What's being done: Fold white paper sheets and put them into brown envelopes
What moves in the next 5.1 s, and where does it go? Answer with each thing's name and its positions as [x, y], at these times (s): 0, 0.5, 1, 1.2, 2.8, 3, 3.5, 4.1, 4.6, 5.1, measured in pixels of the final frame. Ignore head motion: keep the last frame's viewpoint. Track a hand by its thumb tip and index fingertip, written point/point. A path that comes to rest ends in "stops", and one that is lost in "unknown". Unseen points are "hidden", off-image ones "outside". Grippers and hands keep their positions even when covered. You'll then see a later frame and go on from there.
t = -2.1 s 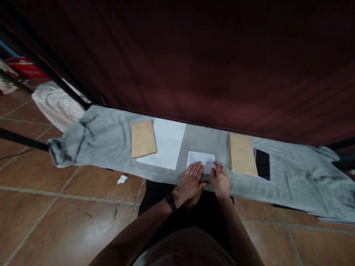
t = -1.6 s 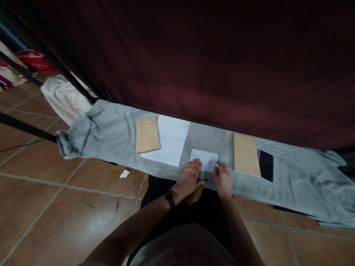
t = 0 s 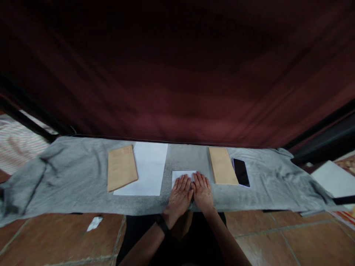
brown envelope: [122, 168] [122, 168] [122, 168] [122, 168] [112, 179] [138, 191] [156, 197] [168, 199] [171, 209] [178, 204]
left hand: [191, 191]/[191, 180] [182, 184]/[181, 172] [180, 186]/[178, 173] [181, 186]/[178, 173] [106, 194]/[103, 193] [140, 203]/[138, 202] [163, 215]/[168, 202] [172, 226]/[169, 200] [171, 219]/[177, 198] [175, 214]/[177, 193]
right hand: [194, 185]/[193, 175] [193, 185]/[193, 175] [195, 191]/[198, 179] [194, 195]/[198, 181] [189, 195]/[186, 186] [184, 199]/[183, 189] [176, 204]/[172, 201] [187, 203]/[183, 203] [197, 208]/[194, 209] [207, 200]/[202, 192]

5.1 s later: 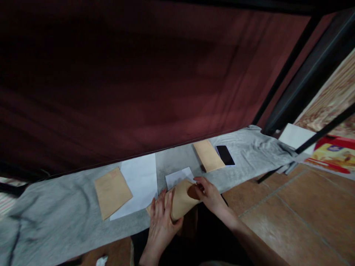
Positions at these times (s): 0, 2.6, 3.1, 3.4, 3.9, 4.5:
brown envelope: [175, 202] [173, 213] [164, 209] [152, 206] [143, 211] [139, 219]
left hand: [175, 213]/[171, 192] [174, 227]/[182, 204] [165, 214]/[172, 195] [157, 211]/[151, 193] [150, 214]/[140, 199] [145, 219]/[133, 206]

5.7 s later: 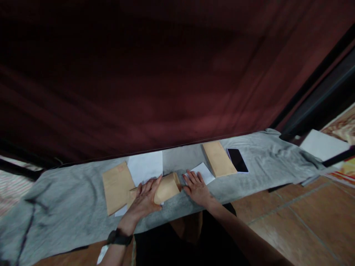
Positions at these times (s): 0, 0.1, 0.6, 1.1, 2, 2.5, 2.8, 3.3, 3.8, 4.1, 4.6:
folded white paper sheet: [201, 176] [201, 175] [197, 178] [197, 178] [194, 182] [192, 188] [197, 175] [190, 183] [187, 182] [187, 185] [185, 182]
brown envelope: [156, 192] [156, 191] [158, 190] [158, 191] [158, 191] [158, 192] [158, 192] [156, 193] [155, 194] [159, 194] [165, 194]
left hand: [157, 205]/[160, 177] [157, 205]/[160, 177] [156, 203]/[159, 177] [158, 204]/[160, 177] [158, 205]/[159, 179] [158, 205]/[159, 178] [158, 205]/[159, 179] [157, 206]/[159, 179] [158, 205]/[159, 179] [162, 206]/[162, 179] [167, 205]/[169, 180]
right hand: [185, 187]/[183, 177] [186, 187]/[184, 177] [196, 181]/[197, 170] [198, 176]/[201, 165] [201, 178]/[203, 173] [202, 184]/[201, 183] [208, 175]/[209, 176] [201, 178]/[199, 177] [196, 178]/[195, 181] [193, 180]/[192, 184] [188, 188]/[184, 189]

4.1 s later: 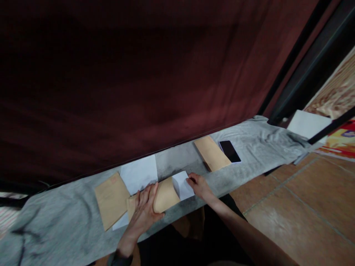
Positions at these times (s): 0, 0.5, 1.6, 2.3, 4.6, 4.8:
brown envelope: [155, 199] [160, 199] [164, 198] [172, 176] stops
left hand: [160, 211]/[156, 185] [165, 209]/[163, 184] [166, 209]/[166, 185] [188, 195]/[183, 195] [184, 194]/[172, 188] [183, 194]/[169, 188]
right hand: [188, 180]/[187, 183] [184, 188]/[180, 190] unknown

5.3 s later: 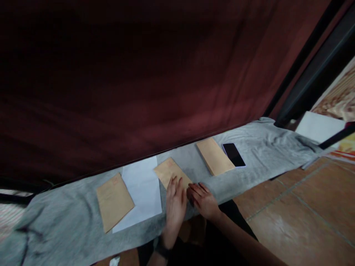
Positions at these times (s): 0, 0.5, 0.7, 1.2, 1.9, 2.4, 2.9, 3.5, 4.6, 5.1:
left hand: [182, 194]/[182, 183] [180, 168]/[176, 160] [179, 167]/[175, 159] [184, 184]/[182, 173] [191, 204]/[191, 191] [194, 206]/[191, 190] [192, 211]/[192, 195] [181, 179]/[182, 170] [186, 208]/[189, 197] [179, 205]/[190, 194]
right hand: [194, 198]/[186, 191] [192, 198]/[185, 190] [192, 198]/[185, 190] [192, 198]/[185, 192] [175, 182]/[170, 174] [176, 179]/[172, 171] [194, 203]/[187, 190] [198, 207]/[189, 195] [196, 208]/[188, 195] [195, 206]/[189, 194]

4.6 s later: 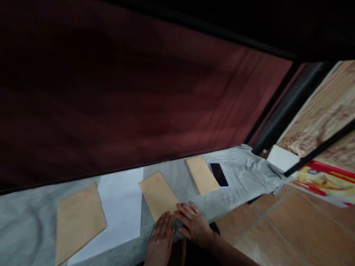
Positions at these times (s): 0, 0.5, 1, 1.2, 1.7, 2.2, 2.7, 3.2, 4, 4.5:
left hand: [169, 231]/[174, 217] [161, 228]/[175, 214] [161, 231]/[171, 219] [162, 230]/[171, 220] [162, 228]/[171, 218] [165, 228]/[172, 218] [171, 202]/[169, 189] [168, 188]/[167, 178] [167, 222]/[172, 214] [165, 226]/[171, 214]
right hand: [180, 231]/[174, 214] [179, 228]/[175, 213] [176, 217]/[170, 210] [171, 206]/[166, 199] [170, 197]/[164, 189] [178, 218]/[171, 208] [180, 227]/[173, 216] [180, 227]/[173, 215] [180, 215]/[174, 210] [175, 231]/[169, 218]

